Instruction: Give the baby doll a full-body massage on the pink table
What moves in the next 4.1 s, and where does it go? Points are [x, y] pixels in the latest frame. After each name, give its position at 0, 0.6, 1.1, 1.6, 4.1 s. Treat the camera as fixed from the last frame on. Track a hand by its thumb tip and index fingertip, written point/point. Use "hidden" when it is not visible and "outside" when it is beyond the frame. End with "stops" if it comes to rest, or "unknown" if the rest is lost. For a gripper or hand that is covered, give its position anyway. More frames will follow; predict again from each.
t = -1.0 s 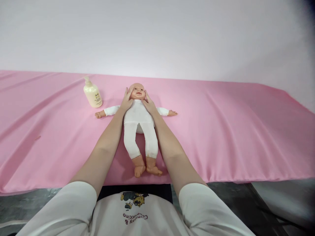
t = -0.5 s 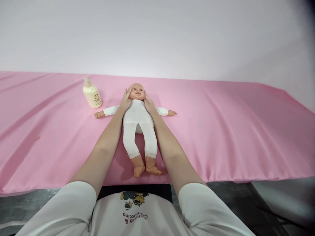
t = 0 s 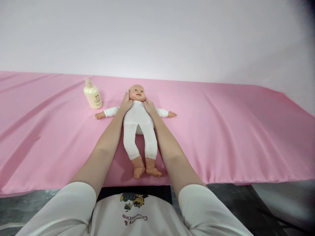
left hand: [132, 100]/[130, 88] [133, 94]/[132, 91] [136, 97]/[132, 94] [136, 97]/[132, 90] [164, 88]/[172, 70]

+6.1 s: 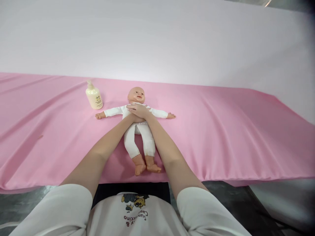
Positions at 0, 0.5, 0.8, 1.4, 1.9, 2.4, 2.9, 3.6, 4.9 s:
left hand: [151, 104]/[152, 102] [143, 115]/[145, 117] [132, 110]/[133, 104] [139, 114]/[143, 110] [126, 109]/[128, 105] [138, 109]/[139, 103] [135, 109]/[134, 104] [144, 110]/[150, 113] [141, 112]/[142, 104]

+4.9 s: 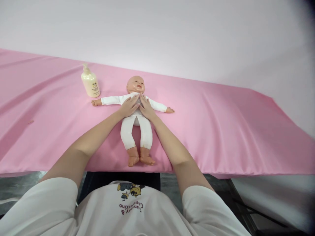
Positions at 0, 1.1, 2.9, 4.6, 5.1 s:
right hand: [137, 103]/[139, 94] [132, 121]/[134, 114] [146, 103]/[154, 95] [156, 101]/[172, 93] [148, 104]/[149, 98]

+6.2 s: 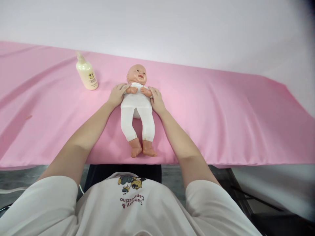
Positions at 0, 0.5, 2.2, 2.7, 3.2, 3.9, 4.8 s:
left hand: [125, 93]/[130, 85] [115, 80]/[108, 75] unknown
right hand: [148, 98]/[147, 89] [158, 89]/[171, 81] [161, 89]/[175, 79] [154, 91]/[159, 82] [166, 85]/[173, 77] [165, 83]/[174, 72] [144, 90]/[143, 84]

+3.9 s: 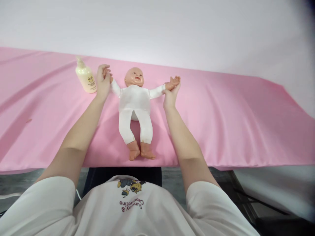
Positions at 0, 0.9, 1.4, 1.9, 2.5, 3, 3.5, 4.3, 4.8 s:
left hand: [110, 72]/[110, 68] [132, 91]/[137, 89] [107, 76]/[104, 76] [134, 96]/[138, 87] [103, 77]/[103, 78] [134, 95]/[135, 88] [102, 74]/[103, 75] [132, 94]/[136, 88] [101, 76]/[100, 79]
right hand: [162, 86]/[171, 75] [142, 93]/[141, 86] [171, 87]/[168, 88] [140, 96]/[139, 88] [172, 88]/[168, 89] [141, 98]/[141, 88] [177, 86]/[174, 84] [139, 99]/[137, 93] [171, 89]/[174, 90]

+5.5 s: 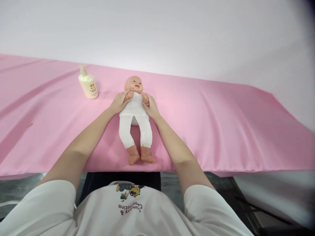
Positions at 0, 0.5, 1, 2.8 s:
right hand: [142, 102]/[144, 93] [149, 99]/[163, 88] [153, 98]/[158, 90] [150, 99]/[154, 91]

